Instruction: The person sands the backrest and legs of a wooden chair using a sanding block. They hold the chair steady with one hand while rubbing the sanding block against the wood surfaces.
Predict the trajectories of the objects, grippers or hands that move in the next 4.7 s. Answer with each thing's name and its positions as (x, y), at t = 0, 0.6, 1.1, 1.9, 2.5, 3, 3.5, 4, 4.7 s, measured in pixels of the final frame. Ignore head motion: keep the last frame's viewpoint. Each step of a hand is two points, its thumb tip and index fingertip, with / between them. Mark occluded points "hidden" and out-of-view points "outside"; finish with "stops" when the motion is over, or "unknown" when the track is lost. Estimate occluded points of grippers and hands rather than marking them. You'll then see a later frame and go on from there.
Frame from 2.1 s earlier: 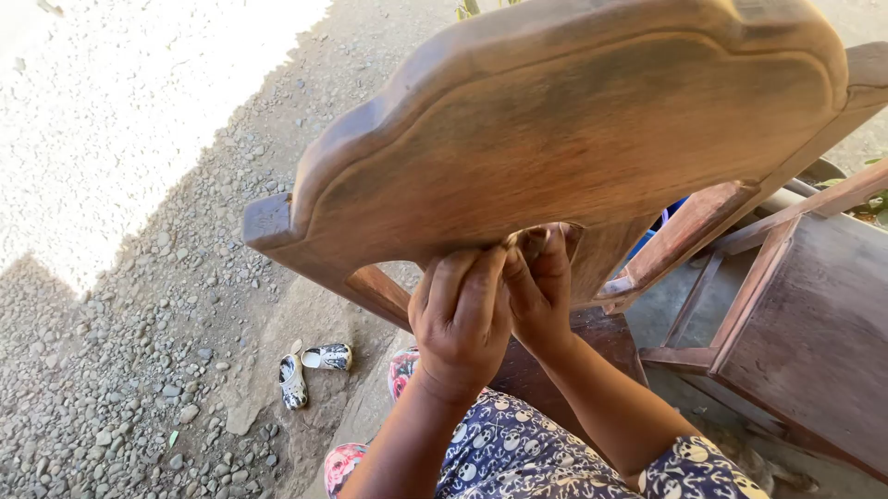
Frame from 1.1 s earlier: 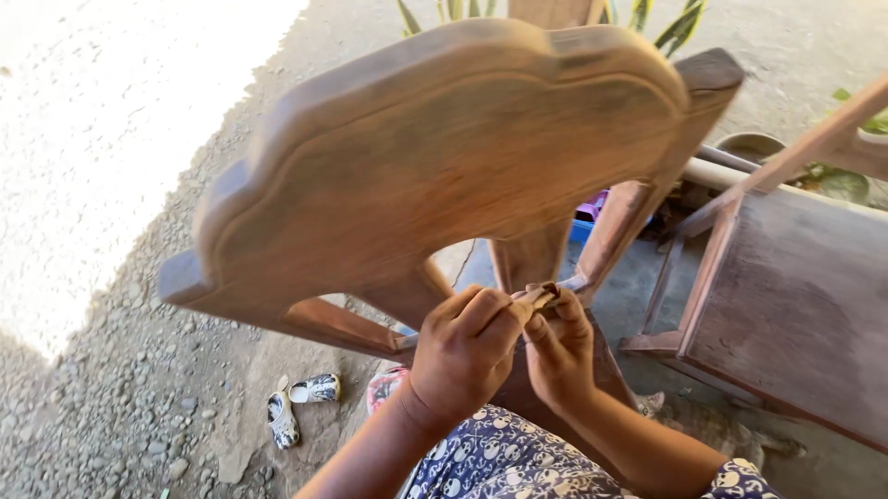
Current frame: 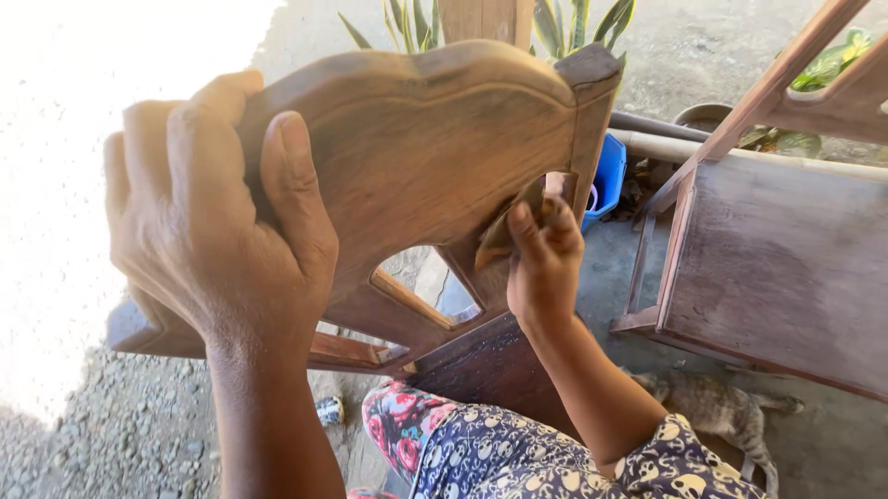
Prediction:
folded piece of sandpaper: (508, 230) (534, 216) (571, 186) (571, 187) (568, 187) (519, 211) (561, 239) (566, 218) hidden
left hand: (282, 105)/(256, 80) (307, 115)/(271, 75) (306, 115)/(265, 81) (311, 110)/(262, 70) (307, 112)/(260, 80) (302, 116)/(261, 90) (308, 118)/(259, 77) (309, 126)/(257, 84) (306, 117)/(257, 86)
right hand: (524, 214)/(528, 201) (533, 205)/(539, 205) (572, 174)/(583, 177) (582, 178)/(593, 188) (557, 180)/(581, 185) (553, 193)/(558, 214) (561, 234)/(591, 251) (576, 200)/(598, 227) (541, 237)/(540, 236)

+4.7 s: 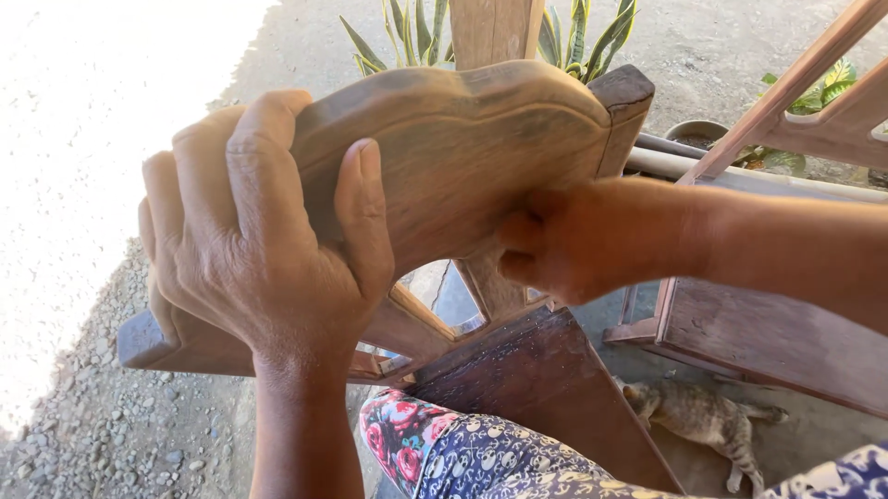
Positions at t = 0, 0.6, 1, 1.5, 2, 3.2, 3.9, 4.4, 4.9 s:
folded piece of sandpaper: hidden hidden (558, 208) (580, 224) (564, 281) (580, 270) (590, 203) (591, 298) (617, 293)
left hand: (351, 129)/(299, 95) (353, 132)/(301, 98) (363, 144)/(307, 95) (350, 151)/(298, 102) (344, 141)/(296, 86) (343, 148)/(292, 92) (344, 149)/(291, 94) (572, 349)/(567, 317) (601, 294)/(598, 294)
right hand: (557, 248)/(556, 248) (541, 231)/(550, 247) (571, 210)/(586, 206) (583, 207)/(608, 232) (561, 275)/(585, 290) (575, 266)/(585, 263) (583, 192)/(610, 196) (595, 296)/(599, 283) (628, 287)/(626, 266)

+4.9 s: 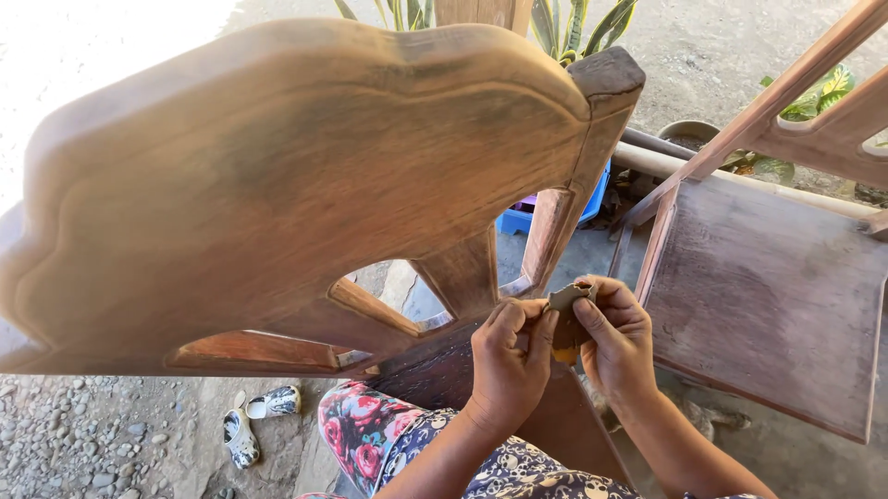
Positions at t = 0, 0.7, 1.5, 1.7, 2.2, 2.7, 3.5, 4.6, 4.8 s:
folded piece of sandpaper: (569, 316) (557, 299) (560, 269) (564, 284) (549, 291) (558, 219) (569, 226) (562, 223) (552, 229)
left hand: (549, 318)/(545, 318) (562, 317)/(548, 308) (566, 286)/(554, 264) (567, 305)/(557, 277) (551, 309)/(546, 277) (557, 241)/(549, 215) (562, 256)/(557, 221) (558, 251)/(553, 224) (548, 258)/(547, 236)
right hand: (583, 309)/(583, 285) (566, 314)/(550, 300) (575, 280)/(574, 252) (574, 295)/(566, 275) (563, 288)/(556, 276) (719, 147)/(692, 106) (567, 64)/(530, 105) (578, 70)/(541, 105) (577, 69)/(541, 102)

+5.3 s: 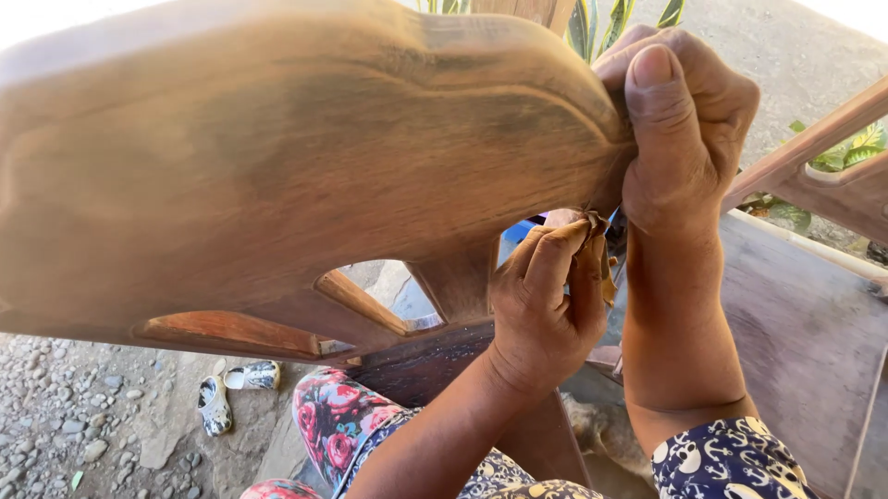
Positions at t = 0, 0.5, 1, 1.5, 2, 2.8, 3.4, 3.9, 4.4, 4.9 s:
folded piece of sandpaper: (597, 233) (581, 250) (591, 251) (482, 356) (498, 365) (489, 372) (601, 304) (555, 251) (491, 244) (468, 242)
left hand: (589, 245)/(591, 229) (562, 267)/(567, 249) (571, 264)/(576, 271) (494, 366)/(486, 351) (508, 359)/(496, 349) (492, 373)/(487, 375) (344, 381)/(352, 340) (139, 195)/(139, 195) (92, 165)/(20, 61) outside
right hand: (647, 61)/(593, 101) (659, 46)/(593, 82) (658, 59)/(630, 106) (692, 246)/(669, 228) (510, 367)/(504, 355) (497, 405)/(488, 378) (614, 325)/(611, 319) (558, 271)/(572, 245) (470, 255)/(495, 233) (451, 276)/(461, 260)

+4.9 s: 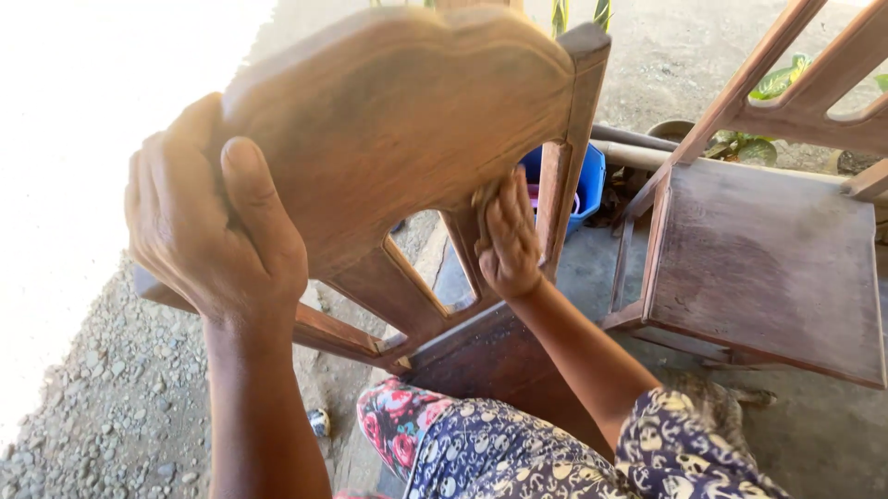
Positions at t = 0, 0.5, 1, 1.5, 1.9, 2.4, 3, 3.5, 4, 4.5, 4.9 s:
folded piece of sandpaper: (488, 197) (580, 92) (478, 78) (288, 157) (401, 114) (373, 104) (381, 153) (490, 77) (599, 76) (607, 83) (539, 87)
left hand: (234, 142)/(223, 106) (154, 211)/(218, 156) (190, 217)/(216, 178) (197, 219)/(235, 181) (207, 223)/(231, 185) (203, 218)/(235, 184) (196, 220)/(235, 174) (194, 228)/(235, 177) (188, 225)/(220, 181) (181, 229)/(206, 187) (197, 234)/(211, 188)
right hand: (481, 231)/(487, 207) (558, 149)/(585, 109) (465, 86)/(464, 128) (315, 213)/(288, 204) (369, 165)/(362, 149) (354, 146)/(346, 131) (378, 161)/(368, 146) (498, 109)/(463, 82) (575, 113)/(593, 57) (547, 141)/(573, 83) (516, 130)/(529, 61)

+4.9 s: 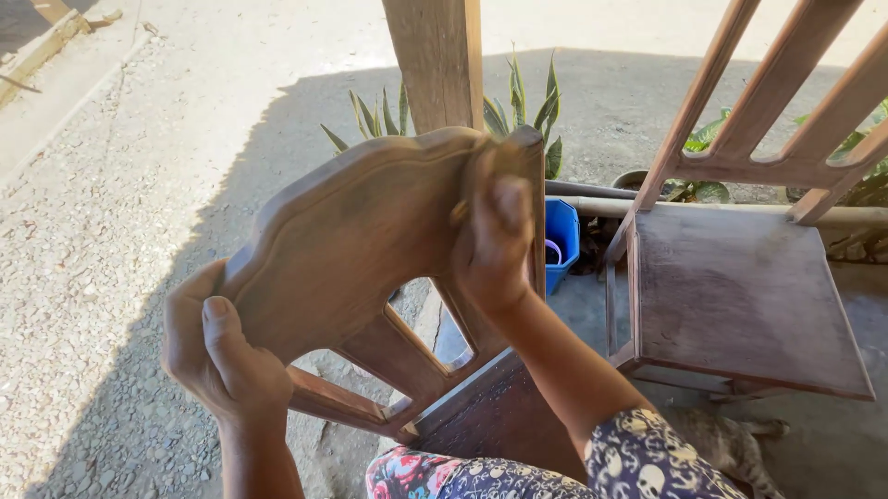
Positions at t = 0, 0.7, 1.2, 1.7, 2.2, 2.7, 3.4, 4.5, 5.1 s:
folded piece of sandpaper: (488, 169) (454, 168) (436, 137) (427, 158) (438, 186) (472, 274) (503, 357) (485, 396) (489, 362)
left hand: (214, 308)/(225, 268) (216, 310)/(226, 271) (213, 311)/(234, 265) (116, 381)/(188, 311) (174, 352)/(223, 315) (167, 335)/(217, 314) (501, 365)/(506, 348) (474, 394)/(481, 402) (472, 363)/(477, 370)
right hand: (475, 202)/(476, 152) (447, 186)/(455, 147) (447, 170)/(418, 120) (435, 189)/(412, 154) (446, 218)/(426, 213) (422, 409)/(401, 398) (512, 371)/(504, 363) (502, 397)/(522, 397) (528, 400)/(494, 358)

